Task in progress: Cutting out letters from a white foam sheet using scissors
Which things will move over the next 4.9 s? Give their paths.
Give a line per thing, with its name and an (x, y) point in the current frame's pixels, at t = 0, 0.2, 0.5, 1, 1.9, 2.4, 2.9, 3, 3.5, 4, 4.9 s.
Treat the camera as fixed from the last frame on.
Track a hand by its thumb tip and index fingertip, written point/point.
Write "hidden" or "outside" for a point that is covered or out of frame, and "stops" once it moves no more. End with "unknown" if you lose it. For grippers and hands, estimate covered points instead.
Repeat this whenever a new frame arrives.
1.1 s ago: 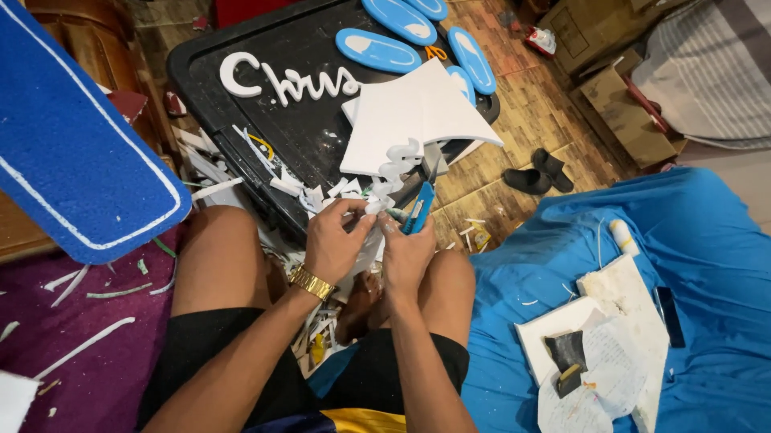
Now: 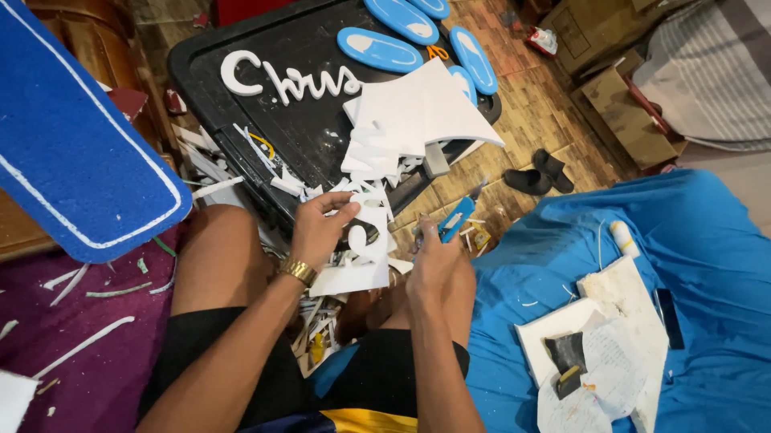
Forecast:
white foam cursive word cutout: (369, 207) (369, 205) (379, 204) (380, 200) (366, 203) (337, 179) (338, 178) (339, 179) (337, 168) stops
blue utility knife: (458, 216) (436, 218) (428, 216) (429, 212) (418, 210) (405, 216) (400, 219) (398, 218) (385, 203) (376, 198) (382, 201)
left hand: (356, 207)/(350, 198) (357, 208)/(351, 199) (333, 192)/(343, 189) (335, 196)/(340, 177) (355, 223)/(349, 206) (340, 199)/(340, 198) (348, 208)/(344, 197) (349, 204)/(344, 197) (345, 197)/(336, 191) (341, 198)/(335, 192) (341, 200)/(336, 199)
right hand: (425, 220)/(430, 231) (400, 223)/(414, 235) (383, 225)/(404, 233) (384, 216)/(405, 227) (373, 221)/(395, 226) (369, 234)/(385, 231) (364, 243)/(378, 236) (362, 240)/(377, 236) (392, 225)/(395, 199) (393, 220)/(384, 198) (398, 227)/(389, 199)

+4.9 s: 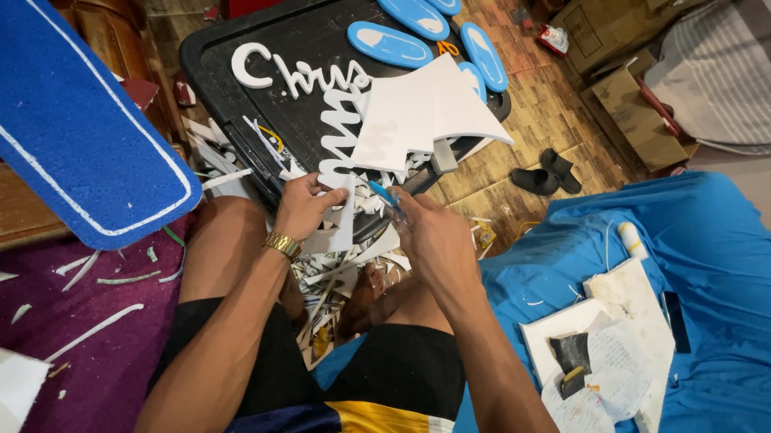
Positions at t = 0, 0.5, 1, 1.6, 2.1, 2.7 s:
blue utility knife: (385, 196) (378, 194) (370, 190) (371, 190) (372, 195) (372, 199)
right hand: (401, 222)/(393, 194) (397, 221)/(385, 192) (394, 203)/(384, 195) (392, 209)/(391, 208) (385, 217)/(387, 216) (376, 213)/(381, 218)

